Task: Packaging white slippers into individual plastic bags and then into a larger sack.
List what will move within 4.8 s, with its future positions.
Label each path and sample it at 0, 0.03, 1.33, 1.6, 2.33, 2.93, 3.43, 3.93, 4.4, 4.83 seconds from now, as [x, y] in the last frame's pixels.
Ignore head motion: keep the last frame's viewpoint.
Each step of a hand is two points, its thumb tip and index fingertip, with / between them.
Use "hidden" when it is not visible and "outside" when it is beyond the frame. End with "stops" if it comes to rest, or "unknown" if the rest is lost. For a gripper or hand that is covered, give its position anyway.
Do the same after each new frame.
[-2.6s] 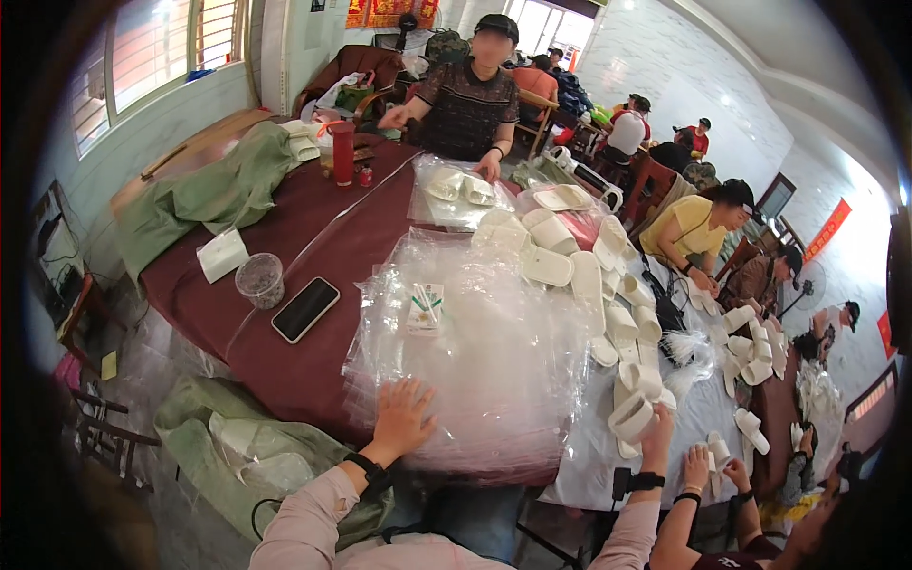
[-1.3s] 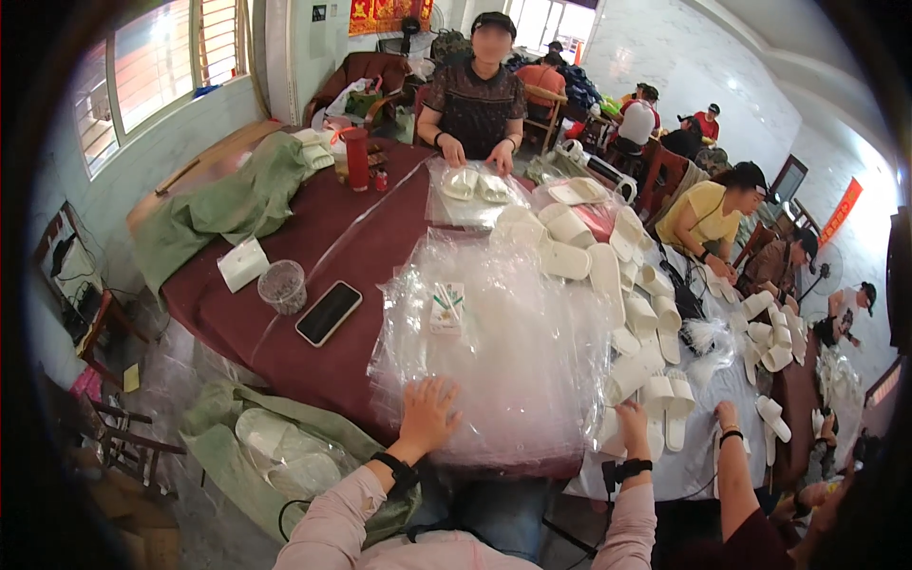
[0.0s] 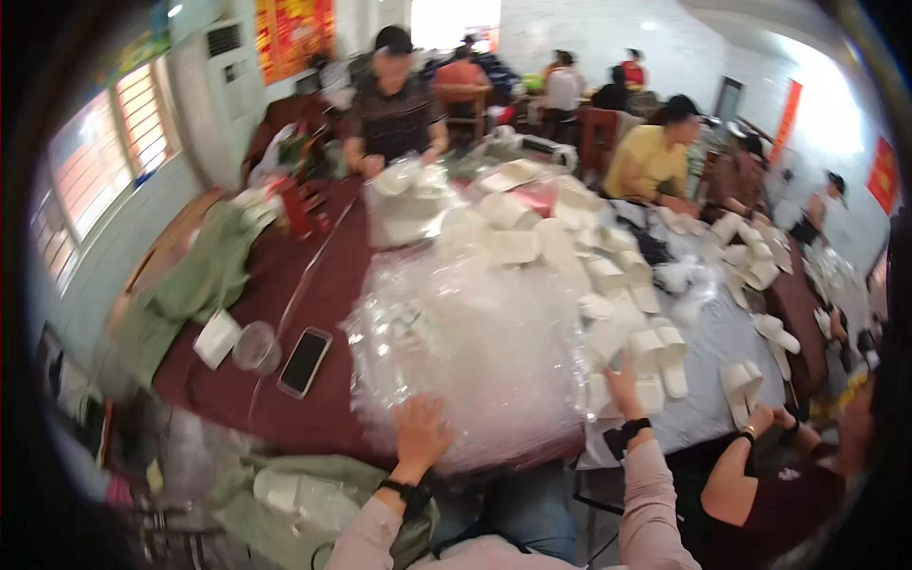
pair of white slippers: [608, 356] [610, 358] [600, 369] [622, 370] [536, 376] [512, 394] [507, 424] [523, 489] [518, 449] [503, 459]
left hand: [450, 425]/[440, 398] [448, 426]/[437, 399] [440, 427]/[431, 401] [435, 424]/[424, 400] [469, 449]/[472, 426] [466, 454]/[462, 425] [469, 450]/[464, 425] [460, 414]/[462, 405] [456, 420]/[458, 404] [466, 438]/[469, 408]
right hand: [604, 368]/[622, 349] [603, 368]/[621, 350] [588, 365]/[615, 341] [592, 372]/[609, 364] [533, 383]/[540, 370] [504, 402]/[515, 388] [523, 435]/[519, 422] [538, 490]/[528, 478] [528, 467]/[529, 454] [510, 474]/[507, 463]

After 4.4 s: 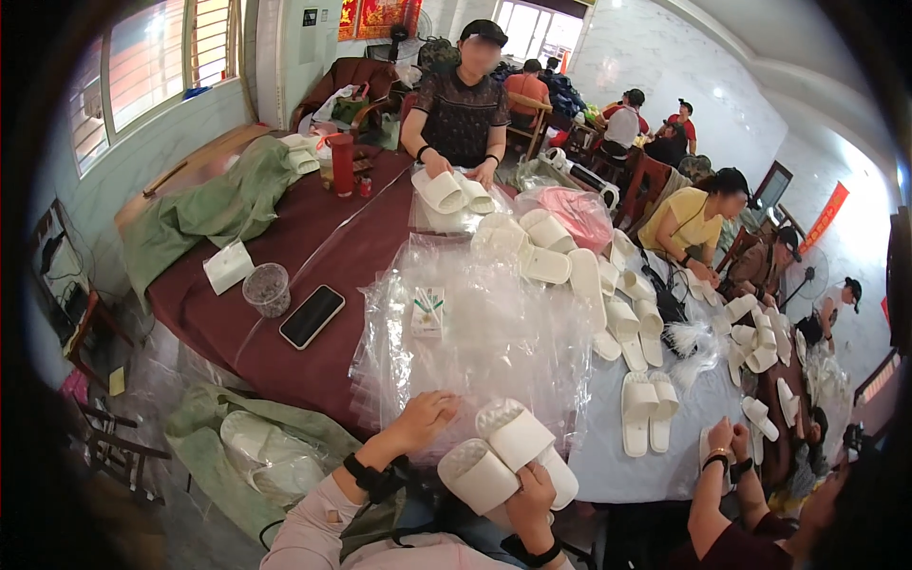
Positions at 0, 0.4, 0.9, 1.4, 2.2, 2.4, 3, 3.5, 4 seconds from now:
pair of white slippers: [504, 457] [486, 464] [481, 487] [500, 464] [506, 423] [492, 410] [468, 378] [462, 374] [470, 365]
clear plastic bag: [477, 356] [486, 354] [489, 353] [496, 355] [488, 362] stops
left hand: [453, 413]/[458, 399] [460, 433]/[471, 405] [460, 419]/[473, 416] [469, 427]/[486, 410] [482, 445]/[501, 418] [479, 452]/[497, 423] [476, 457]/[493, 432] [444, 453]/[455, 420] [467, 459]/[475, 425]
right hand: [509, 477]/[514, 465] [488, 480]/[489, 468] [499, 497]/[495, 482] [500, 470]/[499, 457] [480, 436]/[490, 423] [465, 434]/[476, 416] [456, 394]/[466, 375] [454, 390]/[464, 376] [460, 381]/[469, 366]

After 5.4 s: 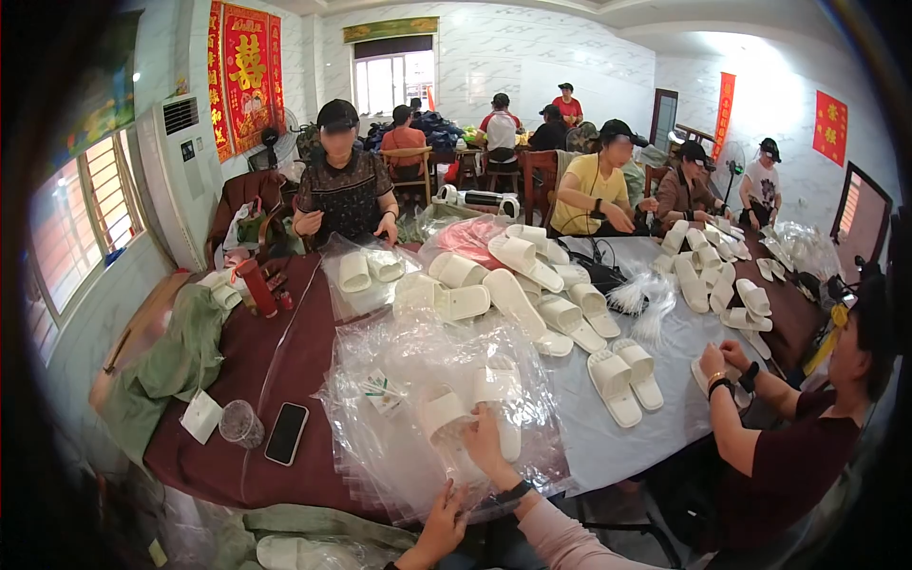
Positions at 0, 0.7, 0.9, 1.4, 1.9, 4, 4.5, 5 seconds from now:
pair of white slippers: [470, 420] [467, 429] [465, 428] [460, 434] [466, 435] [273, 568] outside [324, 561]
clear plastic bag: [453, 416] [456, 421] [457, 419] [453, 421] [459, 424] [289, 565] outside [329, 562]
green woven sack: [306, 541] [306, 541] [306, 541] [306, 541] [306, 541] outside outside [314, 549]
left hand: [467, 518]/[467, 486] [463, 509]/[461, 497] [459, 513]/[459, 499] [449, 506]/[448, 495] [427, 494]/[426, 488] outside outside [254, 501]/[256, 496]
right hand: [464, 425]/[475, 405] [480, 497]/[467, 472] [474, 487]/[464, 462] [487, 500]/[478, 470] [490, 520]/[490, 498] [335, 547]/[330, 535] outside/[328, 565] [386, 535]/[374, 516]

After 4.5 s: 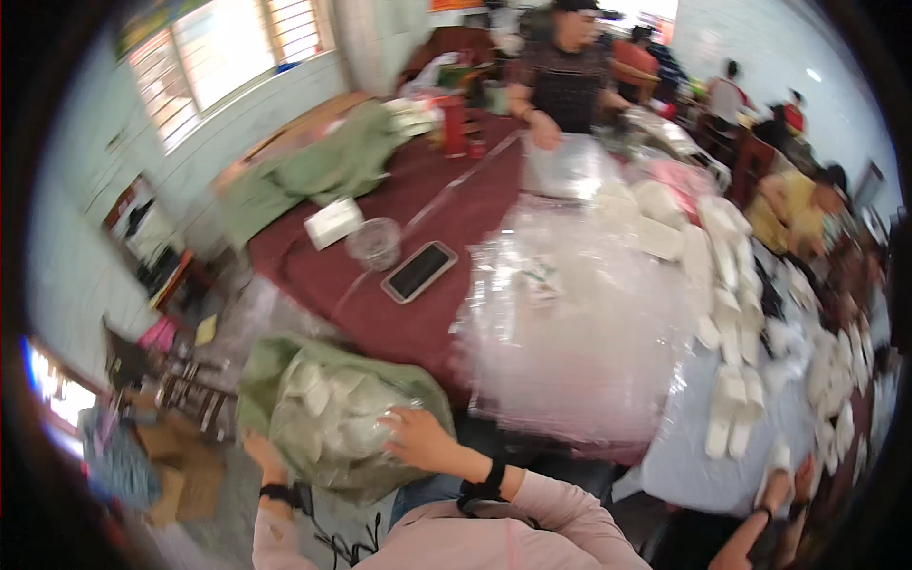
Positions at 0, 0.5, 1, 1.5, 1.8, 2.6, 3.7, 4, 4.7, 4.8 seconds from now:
pair of white slippers: [331, 410] [398, 420] stops
clear plastic bag: [342, 416] [402, 422] stops
green woven sack: [339, 413] [393, 396] [376, 406] [439, 408] stops
small white and green packet: [540, 281] [540, 281] [540, 281] [540, 281] [545, 282] [538, 220] [518, 246] stops
left hand: [253, 424]/[254, 416] [351, 320]/[356, 316] [291, 344]/[288, 342] [412, 325]/[408, 312] [532, 309]/[529, 280] [534, 246]/[539, 225] [529, 394]/[541, 370] [534, 402]/[545, 376] stops
right hand: [392, 442]/[385, 414] [466, 418]/[467, 394] [571, 406]/[581, 388] [571, 396]/[586, 372] [545, 399]/[561, 374] [547, 400]/[564, 376] [537, 400]/[555, 376] [574, 401]/[594, 379] [713, 400]/[729, 397] [714, 402]/[729, 399]

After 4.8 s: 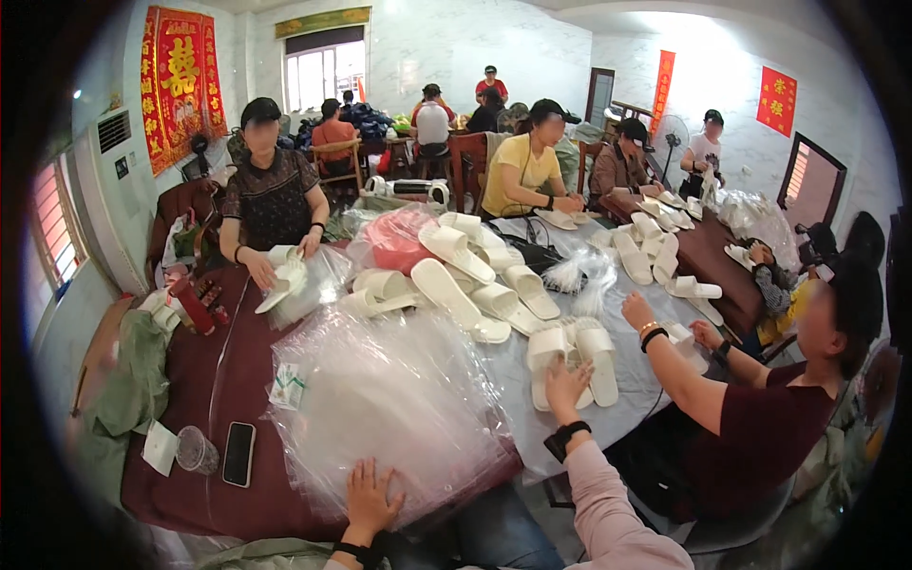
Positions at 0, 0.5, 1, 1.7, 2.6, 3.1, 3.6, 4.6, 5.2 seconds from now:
pair of white slippers: [571, 362] [583, 365] [500, 468] [450, 490] [488, 440] [438, 440] [399, 445] [407, 493] outside
clear plastic bag: [395, 413] [395, 413] [388, 414] [395, 402] [440, 426] [407, 421] [397, 424] [394, 475] outside
green woven sack: [278, 557] [278, 557] [278, 557] [278, 557] [278, 557] [278, 557] [278, 557] [278, 557] outside
left hand: [402, 494]/[389, 470] [405, 490]/[393, 467] [399, 490]/[394, 468] [359, 453]/[364, 438] [466, 505]/[482, 489] [400, 487]/[412, 475] [397, 489]/[411, 488] outside outside
right hand: [548, 368]/[560, 355] [574, 370]/[582, 362] [524, 490]/[511, 467] [434, 508]/[429, 495] [459, 492]/[463, 488] [424, 466]/[427, 448] [430, 516]/[415, 504] [403, 492]/[391, 482] outside

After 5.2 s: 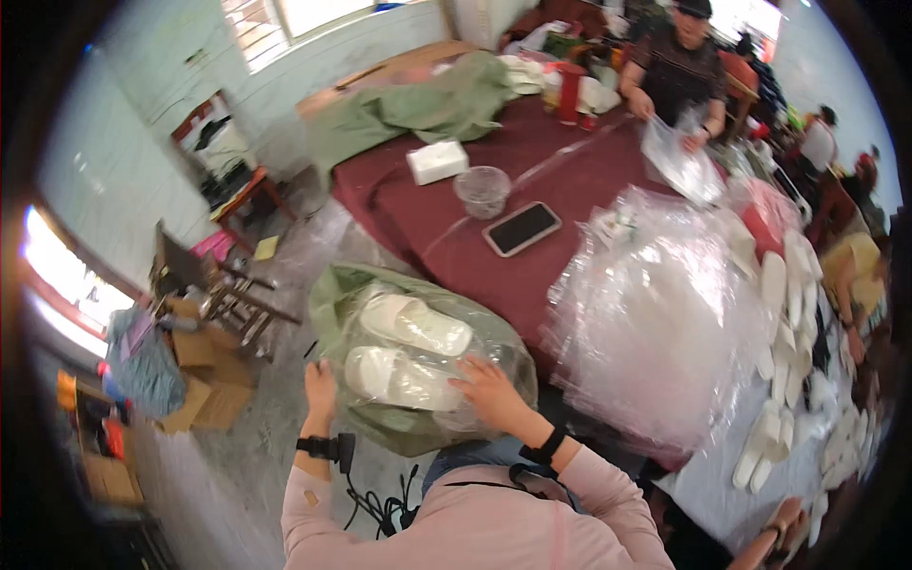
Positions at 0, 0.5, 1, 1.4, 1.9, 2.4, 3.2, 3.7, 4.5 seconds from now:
pair of white slippers: [406, 352] [438, 352] [438, 352] [438, 352] [438, 352] [422, 363] [387, 359] [336, 337] [305, 342]
clear plastic bag: [420, 356] [461, 351] [461, 351] [461, 351] [461, 351] [446, 357] [406, 363] [348, 327] [298, 353]
green woven sack: [413, 363] [430, 356] [426, 359] [423, 362] [420, 364] [419, 366] [400, 373] [358, 343] [337, 362]
left hand: [328, 360]/[326, 364] [388, 351]/[386, 337] [537, 316]/[529, 315] [456, 321]/[435, 321] [397, 395]/[366, 380] [375, 413]/[357, 399] [305, 380]/[308, 373] [285, 279]/[298, 296] [296, 287]/[311, 273]
right hand: [475, 396]/[456, 378] [573, 476]/[572, 471] [510, 540]/[516, 538] [519, 533]/[531, 534] [586, 538]/[580, 532] [530, 445]/[526, 404] [537, 402]/[515, 401] [455, 397]/[454, 387] [355, 458]/[361, 465]

